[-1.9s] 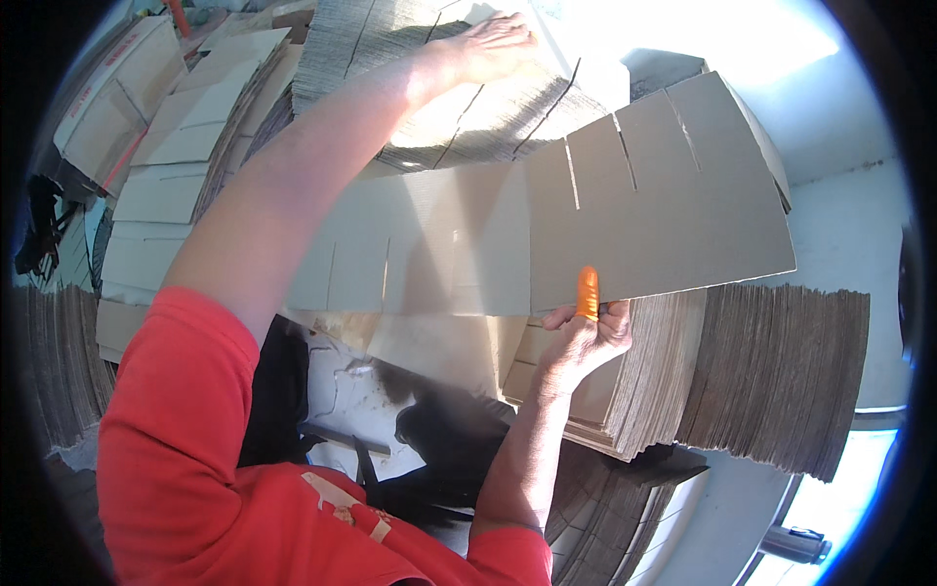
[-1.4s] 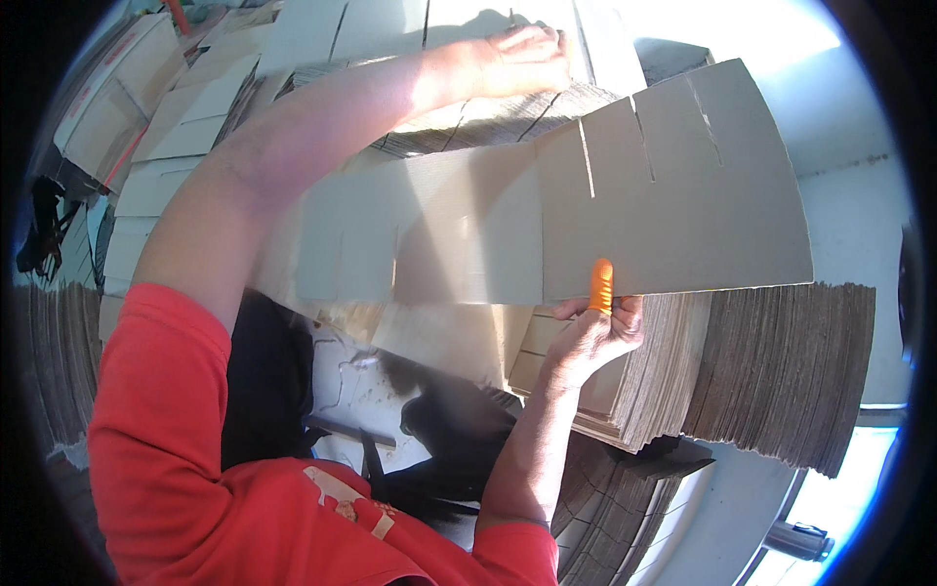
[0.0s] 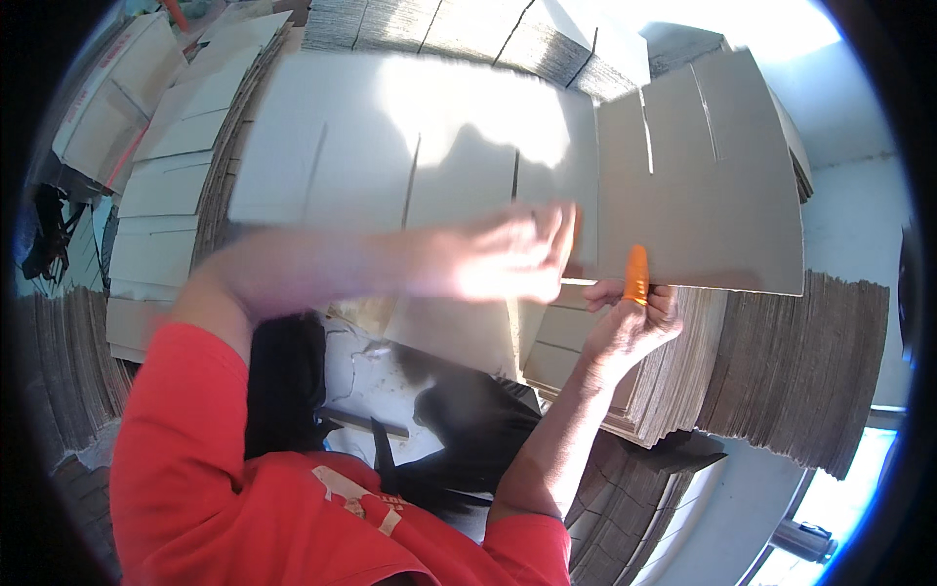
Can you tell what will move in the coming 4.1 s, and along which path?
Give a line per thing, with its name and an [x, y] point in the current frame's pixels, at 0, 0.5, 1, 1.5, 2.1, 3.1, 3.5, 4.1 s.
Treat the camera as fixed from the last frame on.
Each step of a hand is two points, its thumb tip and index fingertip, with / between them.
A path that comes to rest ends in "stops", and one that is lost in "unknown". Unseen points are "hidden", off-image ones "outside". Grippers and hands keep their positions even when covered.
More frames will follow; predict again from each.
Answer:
short slotted cardboard sheet: [688, 188] [673, 188] [667, 194] [666, 190] [655, 210] [647, 205] [649, 215] [576, 278]
long slotted cardboard strip: hidden [437, 220] [436, 219] [434, 234] [456, 232] [444, 237] [438, 290] [411, 358]
long slotted cardboard strip: [417, 154] hidden hidden hidden hidden hidden hidden [414, 315]
long slotted cardboard strip: hidden outside [436, 27] [442, 60] hidden hidden hidden [425, 279]
long slotted cardboard strip: hidden hidden hidden hidden hidden [449, 35] [426, 117] [360, 136]
left hand: [515, 239]/[529, 223] [528, 24]/[532, 13] [549, 70]/[553, 58] [552, 138]/[575, 114] [604, 77]/[593, 21] [568, 104]/[582, 88] [561, 192]/[576, 172] [527, 161]/[528, 143]
right hand: [642, 284]/[626, 277] [620, 287]/[609, 277] [609, 304]/[609, 303] [615, 296]/[602, 271] [624, 269]/[618, 269] [607, 290]/[620, 267] [619, 302]/[626, 286] [594, 197]/[592, 187]

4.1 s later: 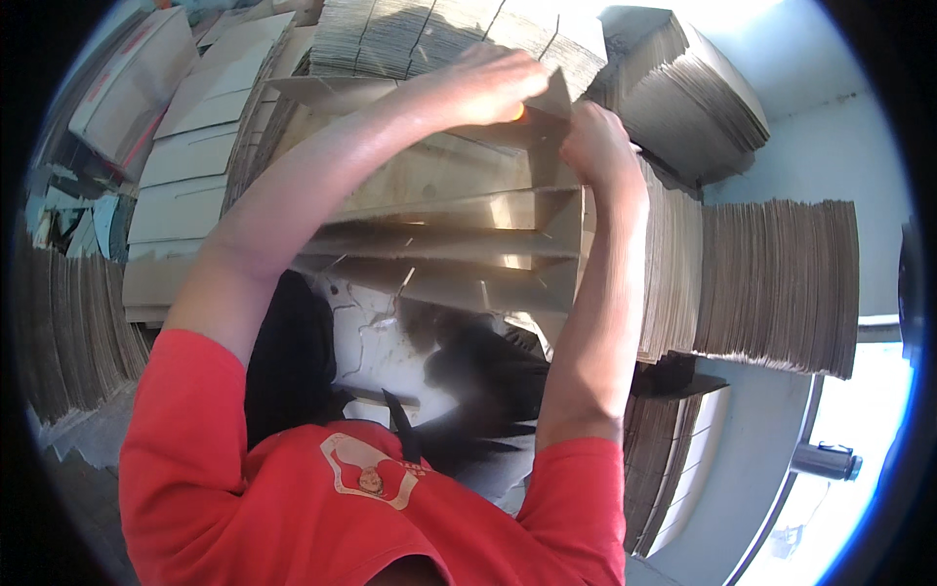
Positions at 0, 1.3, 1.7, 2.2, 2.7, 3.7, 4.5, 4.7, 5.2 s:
short slotted cardboard sheet: [564, 205] [538, 217] [538, 219] [538, 224] [521, 293] stops
long slotted cardboard strip: [432, 281] [405, 232] [406, 227] [407, 223] [404, 227] [357, 213] [349, 207] [345, 207] [356, 212]
long slotted cardboard strip: [432, 243] [414, 185] [412, 177] [412, 173] [372, 156] stops
long slotted cardboard strip: [439, 212] [428, 150] [422, 134] [418, 130] [368, 117] stops
long slotted cardboard strip: [388, 95] [440, 107] [430, 103] [429, 97] [375, 80] stops
short slotted cardboard sheet: hidden [599, 225] [599, 225] [606, 223] [652, 202] [551, 154] [491, 167] [482, 168] [469, 280]
left hand: [516, 108]/[516, 96] [386, 145]/[387, 127] [375, 110]/[375, 106] [376, 108]/[392, 90] [406, 145]/[408, 114] [440, 225]/[455, 221] [450, 221]/[448, 221] [454, 221]/[451, 220] [449, 236]/[462, 200]
right hand: [569, 135]/[567, 130] [556, 283]/[562, 271] [550, 285]/[561, 290] [626, 272]/[643, 267] [689, 262]/[693, 262] [643, 194]/[660, 155] [544, 203]/[552, 162] [525, 220]/[525, 172] [634, 252]/[654, 238]

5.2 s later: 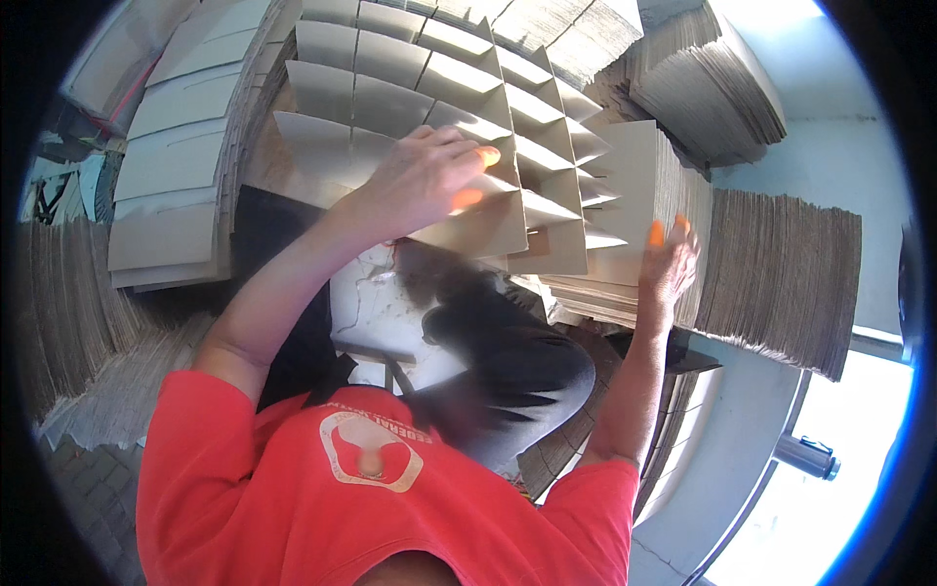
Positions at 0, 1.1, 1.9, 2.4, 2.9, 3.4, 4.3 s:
long slotted cardboard strip: [373, 158] [317, 154] [305, 147] [307, 144] [412, 186] [412, 186] [297, 190]
short slotted cardboard sheet: [627, 190] [526, 82] [473, 84] [421, 103] [430, 157] stops
short slotted cardboard sheet: hidden hidden hidden [622, 204] [622, 204] [675, 197] [404, 46]
left hand: [474, 190]/[491, 153] [400, 156]/[420, 148] [407, 149]/[421, 144] [411, 145]/[424, 142] [408, 166]/[434, 126] [346, 146]/[358, 102] [342, 137]/[344, 128]
right hand: [652, 225]/[672, 213] [609, 139]/[645, 91] [558, 122]/[572, 72] [451, 178]/[453, 140] [646, 225]/[670, 214] [686, 253]/[694, 257] [520, 62]/outside

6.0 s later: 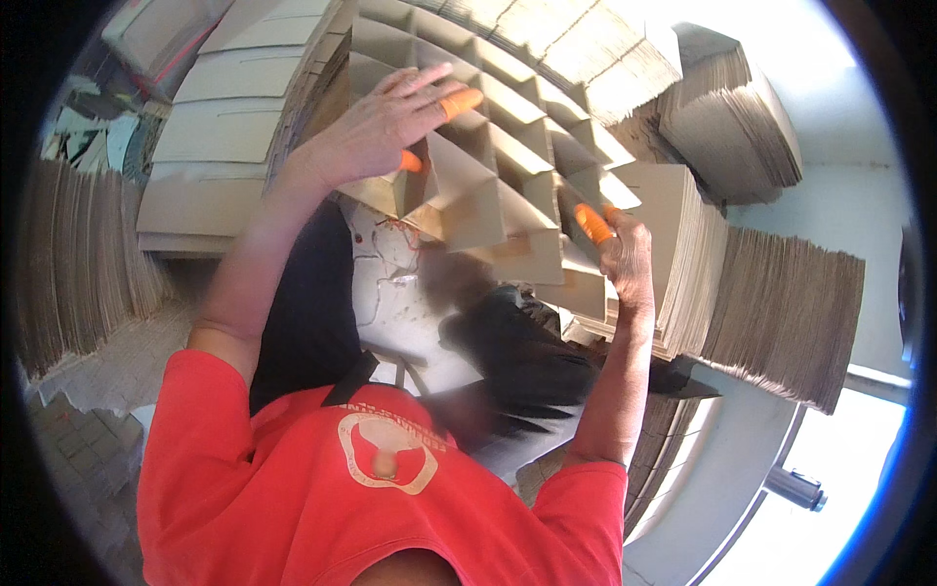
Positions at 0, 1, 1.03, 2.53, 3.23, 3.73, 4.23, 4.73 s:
long slotted cardboard strip: [447, 183] outside outside [447, 9] stops
short slotted cardboard sheet: [651, 227] [651, 227] [651, 227] [777, 217] [720, 174] [723, 164] [729, 162] [711, 146]
long slotted cardboard strip: hidden hidden hidden outside outside [525, 25] [518, 103] [516, 143]
left hand: [402, 122]/[472, 95] outside outside [606, 12]/outside [611, 43]/[621, 38] [589, 82]/[598, 70] [577, 196]/[610, 184] [606, 6]/outside
right hand: [575, 215]/[595, 216] [640, 259]/[662, 253] [645, 261]/[664, 253] [730, 259]/[723, 254] [692, 215]/[687, 210] [685, 213]/[681, 204] [669, 213]/[663, 201] [653, 206]/[653, 181]

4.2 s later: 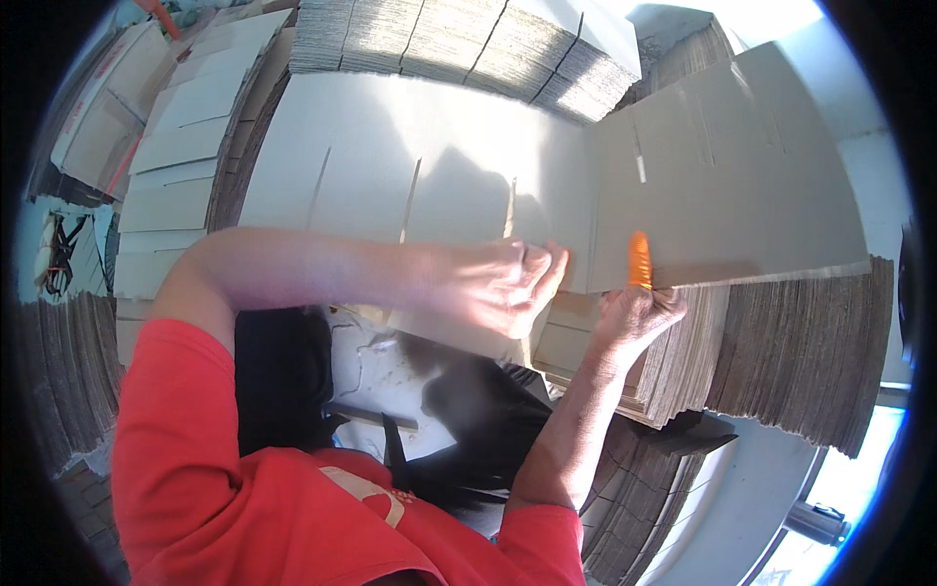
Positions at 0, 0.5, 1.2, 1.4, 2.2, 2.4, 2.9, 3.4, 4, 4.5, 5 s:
short slotted cardboard sheet: [717, 183] [694, 164] [701, 180] [703, 180] [688, 215] [681, 217] [672, 201] [667, 187] [659, 175] [632, 183] [609, 189]
long slotted cardboard strip: [425, 168] [432, 216] [443, 217] [442, 217] [434, 275] [426, 279] [450, 242] [429, 215] [429, 249] [440, 240] [486, 222]
long slotted cardboard strip: hidden outside [449, 20] [432, 40] [420, 116] [418, 124] hidden hidden hidden hidden hidden
long slotted cardboard strip: hidden hidden hidden hidden hidden hidden hidden [489, 3] [418, 82] hidden hidden
left hand: [516, 268]/[552, 247] [534, 9]/outside [553, 61]/[562, 48] [541, 80]/[549, 66] [535, 210]/[536, 197] [518, 212]/[525, 192] [583, 161]/[585, 109] [521, 24]/[527, 22] [540, 158]/[548, 135] [596, 129]/[589, 57] [556, 46]/[561, 36]
right hand: [640, 268]/[629, 256] [617, 263]/[613, 231] [610, 255]/[606, 235] [612, 263]/[607, 236] [661, 293]/[648, 264] [657, 296]/[648, 258] [629, 289]/[624, 290] [617, 282]/[613, 247] [620, 281]/[611, 265] [618, 288]/[609, 278] [615, 269]/[608, 269]

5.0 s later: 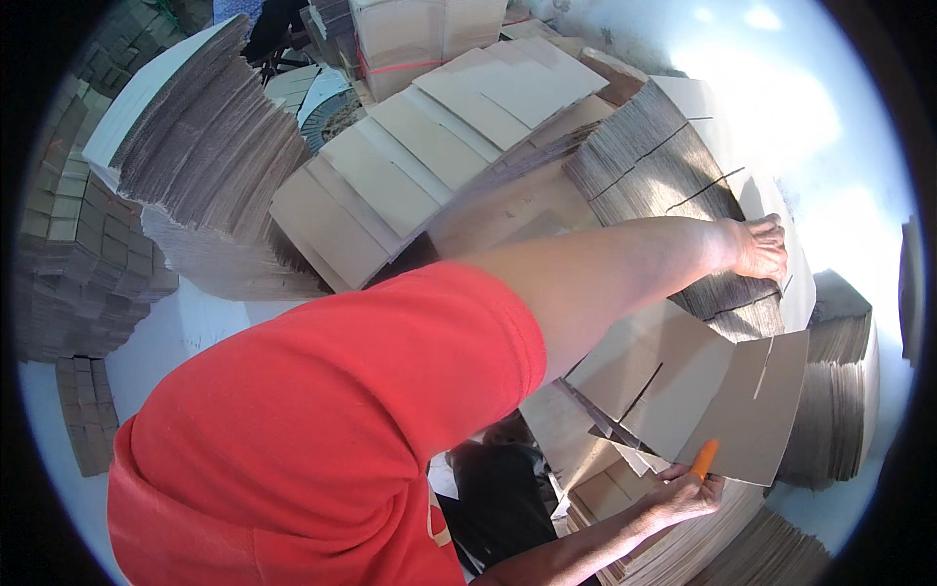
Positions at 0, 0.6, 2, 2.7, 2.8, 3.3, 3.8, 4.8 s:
long slotted cardboard strip: [417, 146] [417, 146] [417, 146] [417, 146] [417, 146] [407, 139] [426, 123] [418, 130]
short slotted cardboard sheet: [750, 407] [752, 420] [753, 406] [654, 413] [653, 420] [664, 407] [666, 409] [660, 416]
long slotted cardboard strip: [644, 369] [629, 353] [582, 356] [549, 335] [551, 337] [550, 314] [549, 328] [548, 333]
long slotted cardboard strip: hidden hidden hidden [612, 333] [612, 337] [584, 287] [582, 299] [582, 300]
long slotted cardboard strip: hidden hidden hidden [634, 308] [634, 312] [599, 264] [602, 274] [601, 277]
long slotted cardboard strip: [747, 183] [759, 178] [665, 214] [646, 282] [647, 287] [612, 249] [617, 254] [615, 260]
left hand: [764, 274]/[770, 266] [770, 239]/[788, 237] [719, 353]/[734, 347] [594, 288]/[612, 250] [576, 288]/[593, 255] [538, 148]/[547, 112] [510, 147]/[530, 112] [516, 178]/[539, 149]
right hand: [697, 461]/[694, 458] [689, 460]/[703, 444] [697, 444]/[759, 443] [722, 391]/[737, 393] [690, 441]/[722, 435] [630, 481]/[635, 478] [621, 482]/[644, 469] [617, 482]/[657, 467]

